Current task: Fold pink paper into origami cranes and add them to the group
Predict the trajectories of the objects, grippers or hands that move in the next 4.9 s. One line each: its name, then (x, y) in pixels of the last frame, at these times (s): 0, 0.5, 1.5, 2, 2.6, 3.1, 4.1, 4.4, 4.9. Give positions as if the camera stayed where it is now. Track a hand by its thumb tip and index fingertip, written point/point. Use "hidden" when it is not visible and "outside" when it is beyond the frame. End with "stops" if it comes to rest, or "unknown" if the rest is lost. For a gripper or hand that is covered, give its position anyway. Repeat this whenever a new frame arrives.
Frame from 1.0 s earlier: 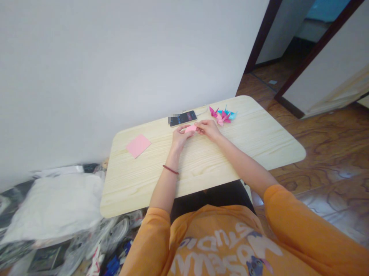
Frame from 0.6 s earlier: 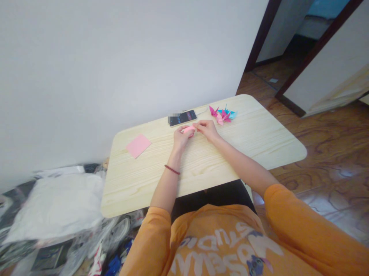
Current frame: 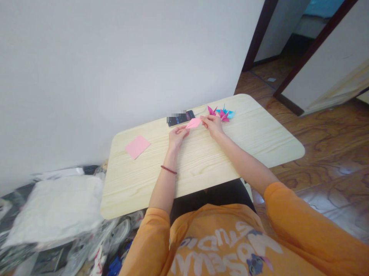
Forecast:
partly folded pink origami paper: (194, 123) (191, 127) (191, 132) (190, 132) (188, 128) stops
right hand: (198, 115)/(202, 121) (193, 119)/(198, 125) (191, 123)/(196, 128) (195, 125)/(196, 127) (190, 128)/(193, 127) (192, 126)/(194, 125) (192, 127)/(192, 129) stops

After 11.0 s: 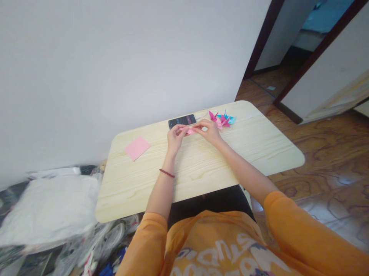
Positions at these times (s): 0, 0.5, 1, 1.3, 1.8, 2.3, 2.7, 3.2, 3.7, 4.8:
left hand: (189, 128)/(187, 128) (191, 129)/(189, 129) (191, 129)/(189, 129) (191, 130)/(189, 130) (191, 131)/(189, 132) (193, 133)/(191, 134) (188, 131)/(186, 131) (190, 133)/(188, 133) (180, 138)/(179, 138) (193, 132)/(191, 132)

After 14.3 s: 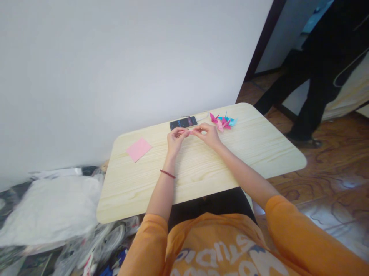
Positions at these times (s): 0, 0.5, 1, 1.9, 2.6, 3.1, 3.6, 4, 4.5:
right hand: (192, 132)/(192, 132) (192, 132)/(194, 133) (194, 131)/(196, 132) (194, 131)/(196, 132) (199, 125)/(202, 127) (192, 131)/(194, 131) (193, 131)/(194, 134) stops

